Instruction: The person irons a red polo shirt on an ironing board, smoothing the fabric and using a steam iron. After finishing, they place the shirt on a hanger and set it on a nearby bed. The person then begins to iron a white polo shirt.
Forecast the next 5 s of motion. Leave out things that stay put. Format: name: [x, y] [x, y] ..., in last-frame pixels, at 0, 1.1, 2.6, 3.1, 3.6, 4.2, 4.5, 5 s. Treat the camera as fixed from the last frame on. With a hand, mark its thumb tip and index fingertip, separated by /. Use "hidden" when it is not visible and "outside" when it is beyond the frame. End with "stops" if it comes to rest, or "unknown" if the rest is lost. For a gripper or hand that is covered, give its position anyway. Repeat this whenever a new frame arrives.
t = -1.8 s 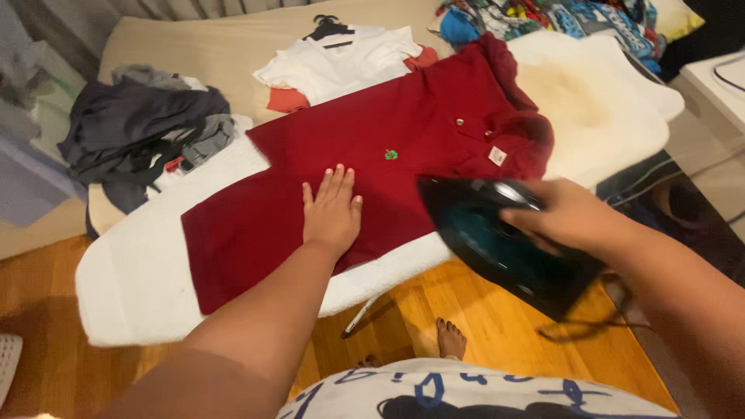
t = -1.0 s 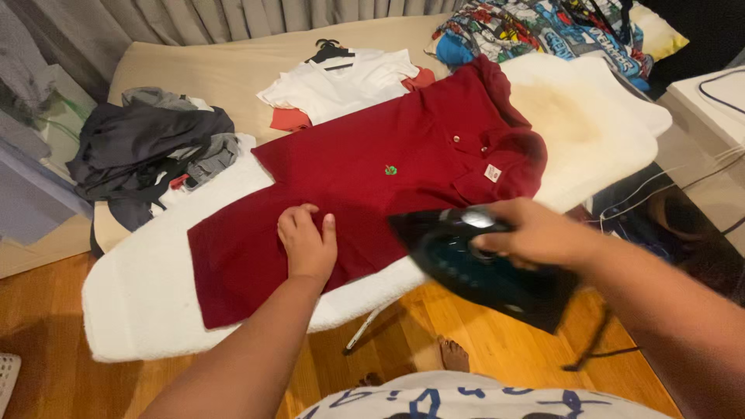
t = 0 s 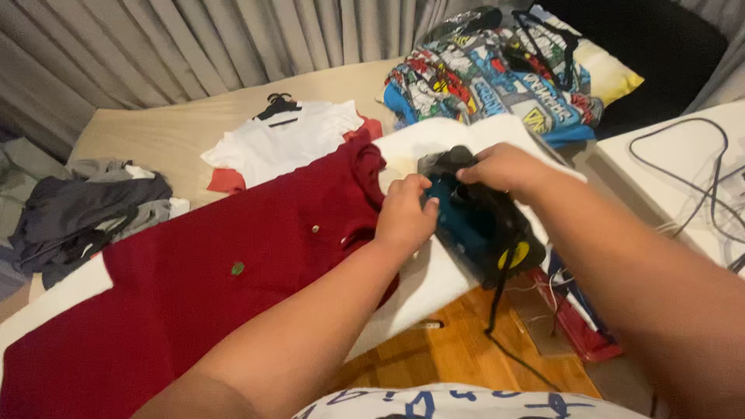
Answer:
dark teal steam iron: [477, 219] [475, 204] hidden hidden hidden hidden hidden hidden
red polo shirt: [215, 279] [224, 254] outside outside outside outside outside outside
left hand: [434, 200]/[426, 182] [422, 222]/[403, 190] outside outside outside outside outside outside
right hand: [465, 177]/[472, 178] [456, 165]/[461, 157] outside outside outside outside [12, 284]/[19, 278] [119, 299]/[130, 289]

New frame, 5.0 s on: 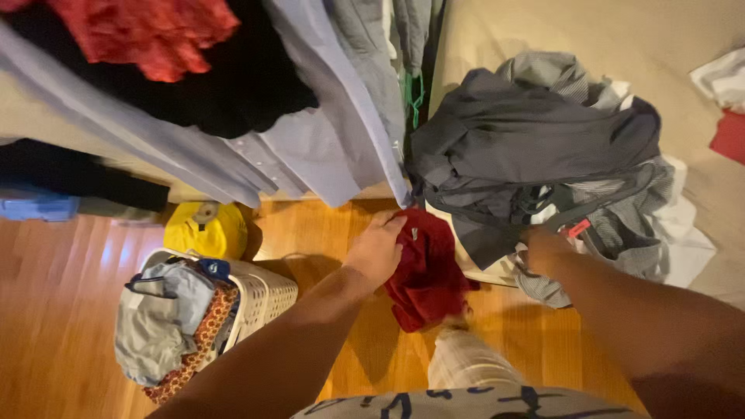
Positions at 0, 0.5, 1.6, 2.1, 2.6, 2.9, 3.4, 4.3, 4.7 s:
red polo shirt: [426, 270] [430, 255] [358, 313] [332, 323] [363, 300] [344, 321] [386, 296] [368, 371] [413, 322]
black plastic hanger: [588, 209] [572, 223] [481, 286] [424, 182] [386, 196] [356, 214] [391, 200] [402, 247] [538, 181]
left hand: [395, 245]/[404, 217] [398, 229]/[404, 188] [370, 277]/[374, 226] [333, 232]/[322, 224] [294, 247]/[279, 243] [270, 274]/[277, 260] [293, 251]/[289, 231] [335, 294]/[337, 257] [300, 240]/[296, 221]
right hand: [521, 256]/[520, 240] [508, 241]/[509, 234] [455, 258]/[440, 272] [511, 231]/[505, 222] [484, 243]/[482, 219] [523, 244]/[506, 228] [589, 266]/[592, 258] [589, 271]/[623, 244] [641, 232]/[655, 215]

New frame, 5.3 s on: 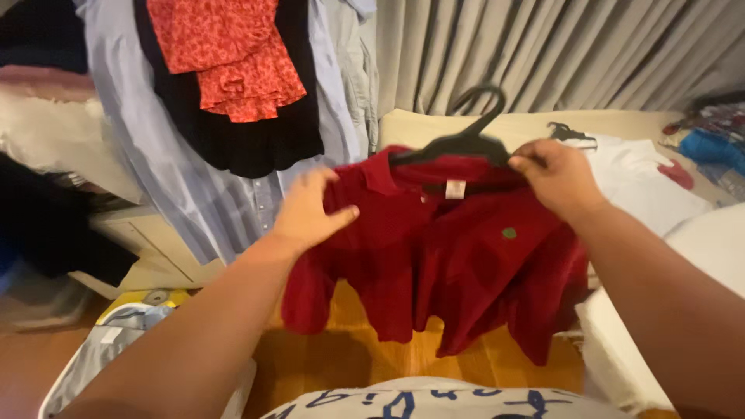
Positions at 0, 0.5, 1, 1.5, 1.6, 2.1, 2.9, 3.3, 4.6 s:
red polo shirt: [436, 250] [476, 267] [564, 248] [615, 251] [620, 248] [615, 252] [619, 289] [622, 246] [532, 244]
black plastic hanger: [463, 143] [564, 139] [691, 137] outside outside outside outside [672, 95] [528, 131]
left hand: [346, 209]/[325, 177] [488, 192]/[483, 186] [608, 170]/[596, 164] [690, 142]/[671, 140] [694, 135]/[674, 134] [695, 127]/[681, 125] [678, 144]/[681, 146] [627, 105]/[630, 107] [509, 252]/[507, 253]
right hand: [512, 161]/[517, 156] [614, 157]/[641, 137] [628, 280]/[642, 281] [629, 314]/[657, 318] [636, 319]/[666, 324] [669, 277]/[692, 280] outside outside [629, 261]/[648, 264]

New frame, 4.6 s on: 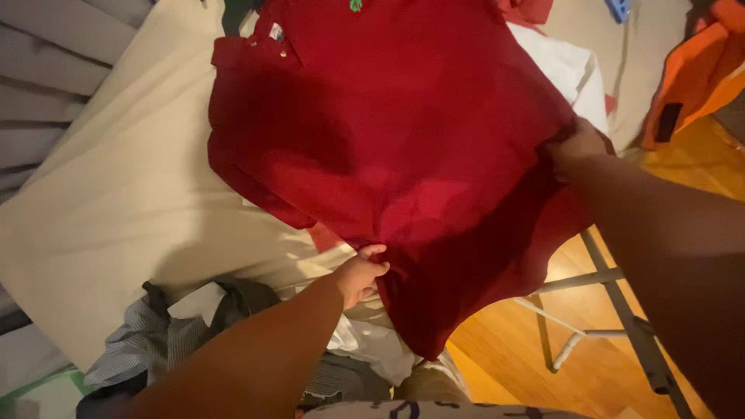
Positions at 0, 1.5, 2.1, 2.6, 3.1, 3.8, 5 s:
red polo shirt: [402, 145] [424, 160] [419, 165] [420, 165] [514, 84] stops
white polo shirt: [372, 343] [372, 343] [372, 343] [372, 343] [364, 320] [322, 323] [358, 367]
dark grey garment: [297, 359] [297, 359] [297, 359] [297, 359] [236, 334] [65, 306] [144, 354]
grey striped shirt: [157, 338] [157, 338] [157, 338] [157, 338] [157, 338] outside outside
left hand: [387, 267]/[386, 251] [259, 194]/[251, 190] [252, 210]/[248, 201] [260, 250]/[220, 238] [213, 342]/[200, 340] [46, 336]/[4, 336] [287, 251]/[309, 242]
right hand: [539, 149]/[563, 128] [414, 307]/[391, 283] [431, 297]/[421, 280] [431, 303]/[425, 290] [366, 301]/[367, 270] [223, 391]/[217, 375] [347, 362]/outside

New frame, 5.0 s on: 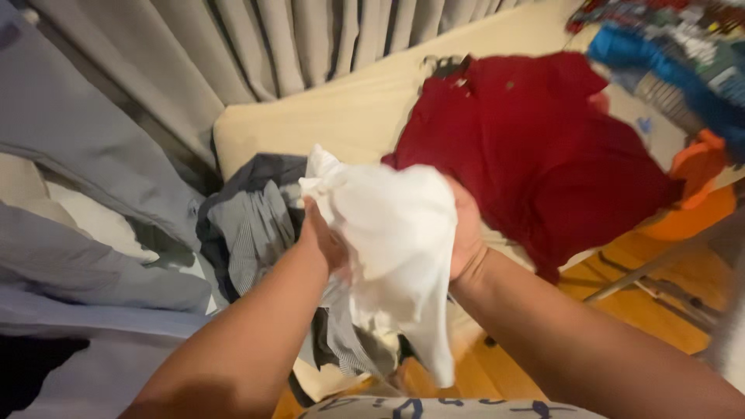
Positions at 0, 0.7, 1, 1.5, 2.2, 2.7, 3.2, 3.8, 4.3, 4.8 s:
white polo shirt: [390, 250] [351, 247] [389, 376] [354, 390] [381, 326] [372, 339] [402, 348] [356, 356] [391, 355] outside
dark grey garment: [250, 180] [250, 180] [250, 180] [250, 180] [250, 180] [250, 180] [298, 211] [307, 196] [340, 174] [340, 174]
left hand: [350, 206]/[363, 210] [378, 251]/[382, 248] [405, 373]/[413, 357] [316, 265]/[330, 278] [310, 235]/[315, 238] [326, 247]/[324, 244] [326, 240]/[323, 243] [332, 250]/[332, 256] [377, 207]/[366, 193] outside
right hand: [414, 184]/[362, 196] [464, 213]/[427, 237] [366, 309]/[363, 312] [317, 291]/[329, 276] [329, 326]/[322, 303] [373, 329]/[358, 296] [317, 361]/[357, 305] [370, 272]/[386, 277] [430, 370]/[429, 326] outside

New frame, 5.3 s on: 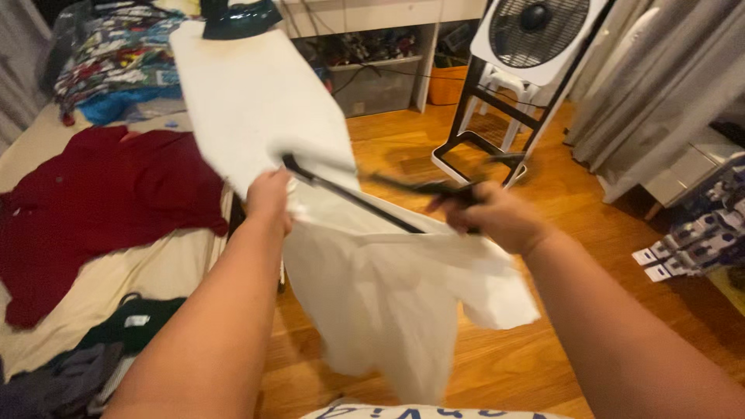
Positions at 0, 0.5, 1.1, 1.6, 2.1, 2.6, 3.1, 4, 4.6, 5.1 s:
white polo shirt: [390, 297] [396, 304] [384, 202] [406, 95] [387, 102] [333, 66] [289, 80] [278, 65] [283, 134] [316, 115]
black plastic hanger: [419, 196] [264, 113] [272, 132] stops
left hand: [283, 167]/[287, 177] [426, 260]/[430, 256] [396, 143]/[382, 126] [381, 48]/[399, 50] [352, 87]/[361, 94] [322, 86]/[323, 96] [279, 35]/[279, 44] [240, 1]/[256, 24] [217, 87]/[211, 75] [233, 4]/[230, 6]
right hand: [447, 218]/[431, 209] [293, 168]/[284, 159] [412, 123]/[407, 130] [435, 120]/[430, 116] [405, 28]/[389, 31] [332, 46]/[313, 49] [284, 16]/[272, 29] [270, 50]/[259, 55] [270, 108]/[262, 120] [243, 53]/[225, 50]

